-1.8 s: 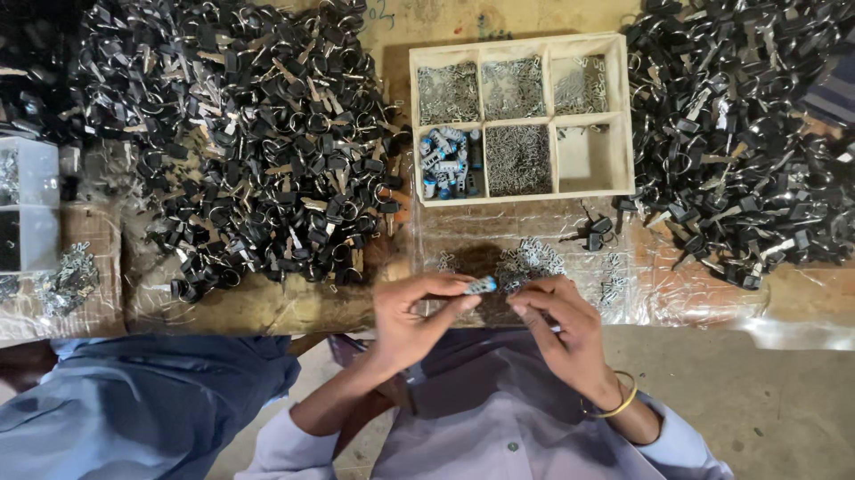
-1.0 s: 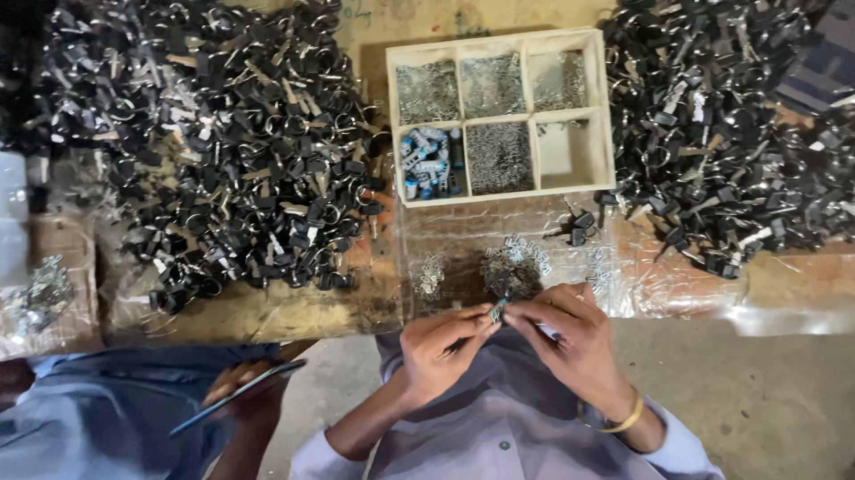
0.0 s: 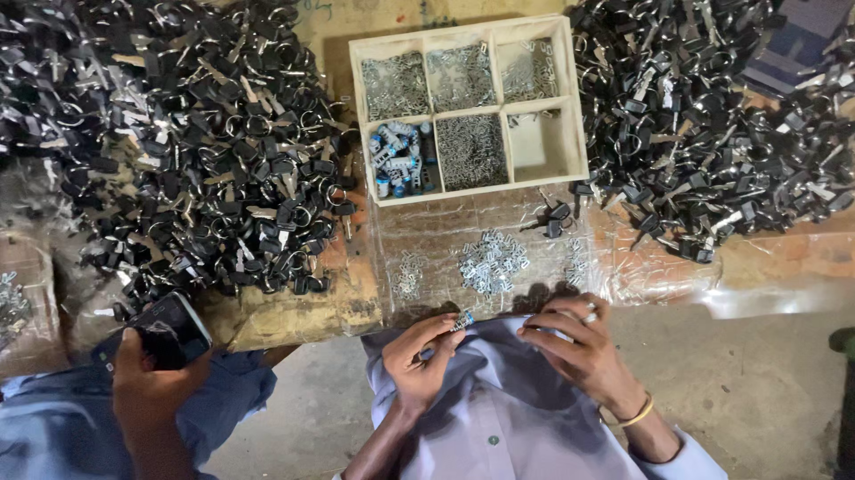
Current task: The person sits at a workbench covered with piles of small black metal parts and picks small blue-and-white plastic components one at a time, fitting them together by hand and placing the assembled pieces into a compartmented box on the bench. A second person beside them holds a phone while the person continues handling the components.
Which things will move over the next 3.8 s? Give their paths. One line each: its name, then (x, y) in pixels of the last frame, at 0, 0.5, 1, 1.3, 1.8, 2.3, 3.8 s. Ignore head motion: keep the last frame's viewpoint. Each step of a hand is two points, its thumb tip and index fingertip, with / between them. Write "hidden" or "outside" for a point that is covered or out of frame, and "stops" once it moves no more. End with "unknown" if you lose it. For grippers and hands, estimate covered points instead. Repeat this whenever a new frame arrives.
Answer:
blue-tipped metal lock cylinder: (462, 321) (454, 315) (461, 319) (440, 321) (454, 319) (461, 323) (461, 318)
left hand: (455, 334)/(449, 320) (451, 328)/(440, 317) (451, 336)/(449, 327) (439, 334)/(427, 324) (451, 333)/(438, 322) (453, 338)/(452, 331) (453, 336)/(450, 327)
right hand: (535, 343)/(525, 332) (481, 322)/(476, 307) (468, 332)/(472, 319) (467, 321)/(462, 298) (484, 333)/(481, 322) (473, 336)/(474, 323) (465, 333)/(469, 312)

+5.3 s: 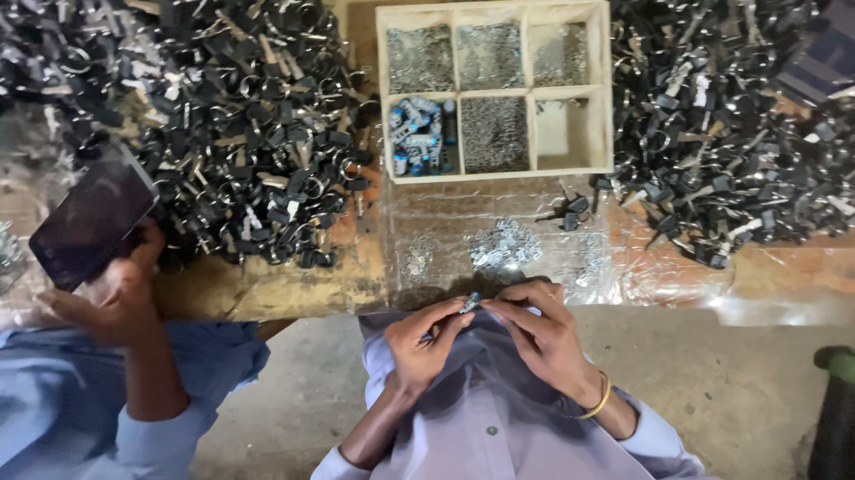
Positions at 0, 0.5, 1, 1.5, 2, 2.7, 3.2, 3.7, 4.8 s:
blue-tipped metal lock cylinder: (470, 303) (468, 304) (422, 305) (463, 303) (480, 320) (481, 331) (477, 334) hidden hidden
black-headed keys on a ring: (572, 212) (572, 212) (572, 212) (572, 212) (572, 212) (561, 300) (525, 310) hidden hidden
left hand: (466, 317)/(454, 301) (452, 323)/(451, 312) (420, 322)/(411, 309) (458, 318)/(449, 304) (467, 331)/(468, 323) (472, 328)/(476, 319) (460, 334)/(461, 328) (473, 356)/(472, 342) (430, 162)/(421, 136)
right hand: (504, 320)/(491, 303) (472, 324)/(474, 308) (460, 327)/(456, 319) (476, 315)/(486, 298) (478, 340)/(489, 315) (560, 320)/(571, 301) (501, 337)/(502, 323) (610, 298)/(596, 308) (742, 226)/(733, 212)

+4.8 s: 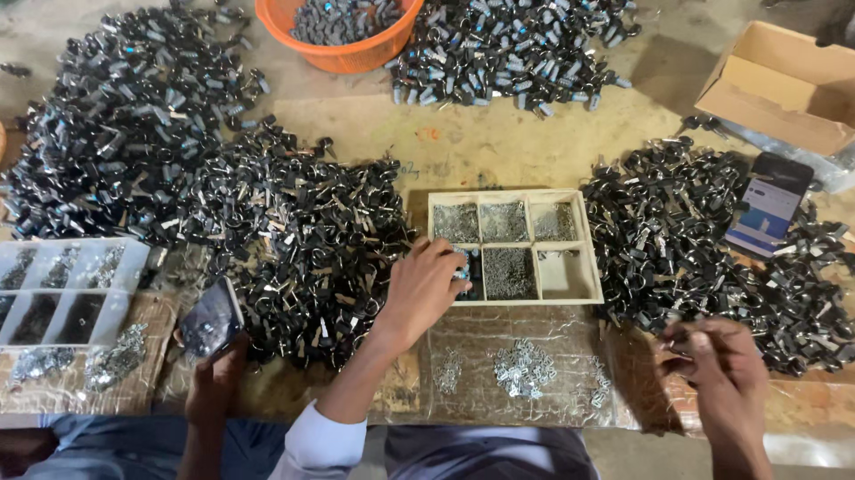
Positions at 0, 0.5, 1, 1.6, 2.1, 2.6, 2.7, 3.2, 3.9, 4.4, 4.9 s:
blue-tipped metal lock cylinder: hidden (464, 270) (487, 271) stops
black-headed keys on a ring: (677, 349) (573, 336) (581, 324) hidden hidden hidden hidden hidden hidden hidden hidden
left hand: (461, 285)/(455, 268) (471, 279)/(463, 269) (494, 279)/(493, 265) (490, 277)/(488, 260) (488, 274)/(485, 256) (487, 276)/(483, 259) stops
right hand: (701, 337)/(692, 328) (579, 344)/(574, 330) (585, 359)/(573, 338) (539, 289)/(534, 278) (516, 262)/(513, 250) (501, 262)/(493, 254) (503, 265)/(495, 255) (501, 269)/(492, 261) (510, 261)/(512, 251) (497, 271)/(490, 264) (508, 270)/(495, 251)

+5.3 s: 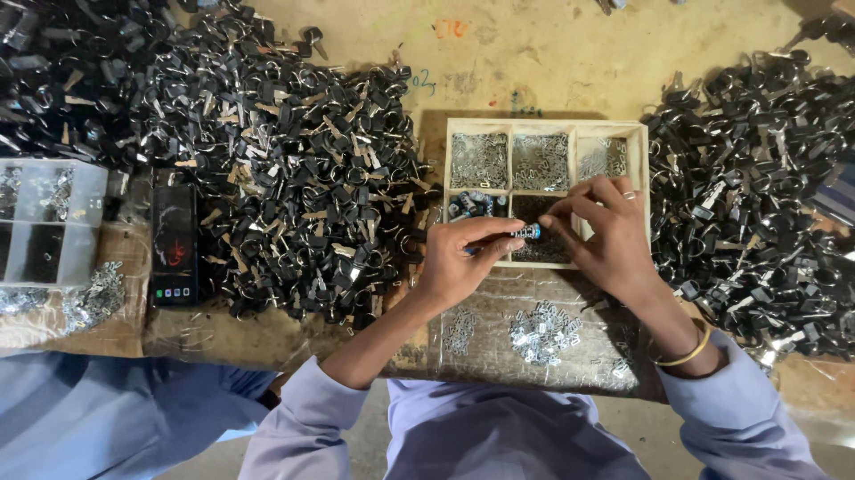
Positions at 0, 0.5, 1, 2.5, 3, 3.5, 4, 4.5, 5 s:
blue-tipped metal lock cylinder: (528, 232) (527, 235) (526, 235) (530, 234) (527, 240) (529, 235) (528, 246) (499, 384) (508, 386)
left hand: (517, 243)/(519, 226) (518, 245)/(518, 225) (517, 246)/(516, 230) (519, 245)/(519, 231) (518, 248)/(517, 236) (516, 245)/(516, 234) (514, 259)/(510, 246) (492, 391)/(483, 366) (502, 400)/(497, 382)
right hand: (547, 223)/(555, 215) (541, 229)/(534, 227) (539, 231)/(533, 227) (553, 220)/(558, 211) (537, 235)/(527, 229) (610, 217)/(601, 197) (621, 321)/(625, 302) (570, 398)/(588, 369) (559, 413)/(563, 403)

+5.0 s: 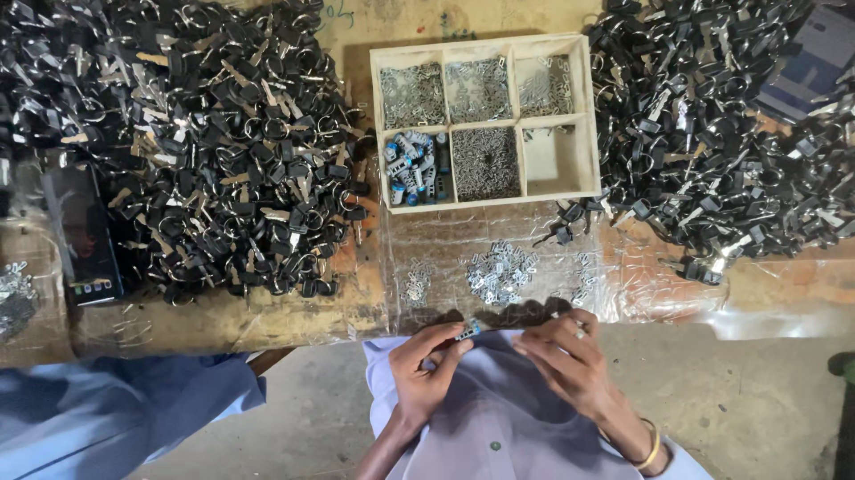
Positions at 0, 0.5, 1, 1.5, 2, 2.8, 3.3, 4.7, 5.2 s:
blue-tipped metal lock cylinder: (468, 331) (472, 328) (466, 326) (460, 324) (463, 326) (415, 334) (429, 330) (466, 327) (470, 345)
left hand: (463, 345)/(455, 328) (466, 340)/(461, 325) (463, 340)/(457, 324) (459, 338)/(450, 323) (451, 342)/(449, 330) (414, 349)/(403, 335) (429, 345)/(418, 331) (454, 342)/(454, 331) (466, 356)/(461, 342)
right hand: (518, 349)/(520, 338) (484, 333)/(499, 314) (546, 336)/(553, 311) (499, 334)/(497, 325) (472, 339)/(483, 322) (436, 328)/(431, 283) (475, 352)/(458, 339) (477, 338)/(481, 324) (478, 356)/(473, 346)

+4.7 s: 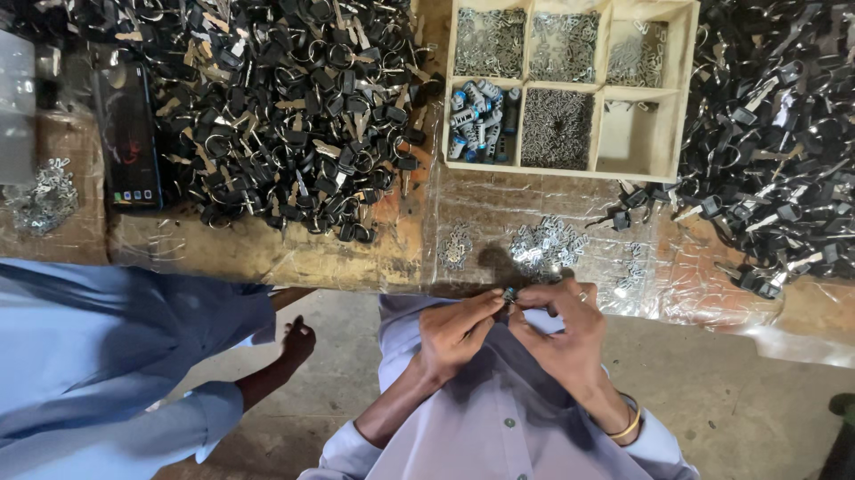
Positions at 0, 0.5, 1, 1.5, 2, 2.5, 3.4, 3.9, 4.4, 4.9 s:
blue-tipped metal lock cylinder: (509, 296) (510, 315) (491, 304) (496, 299) (502, 300) (503, 305) (497, 300) (504, 300) (501, 303) (496, 298)
left hand: (491, 310)/(495, 298) (501, 325)/(500, 311) (486, 317)/(482, 302) (488, 314)/(483, 300) (498, 314)/(490, 297) (492, 318)/(489, 307) (494, 313)/(486, 298) (495, 312)/(489, 297) (486, 311)/(484, 301) (486, 311)/(485, 296)
right hand: (518, 309)/(527, 296) (517, 328)/(517, 316) (520, 312)/(523, 293) (539, 324)/(529, 304) (519, 317)/(519, 307) (513, 327)/(506, 310) (530, 312)/(533, 311) (512, 313)/(528, 295) (528, 310)/(537, 288) (532, 314)/(537, 307)

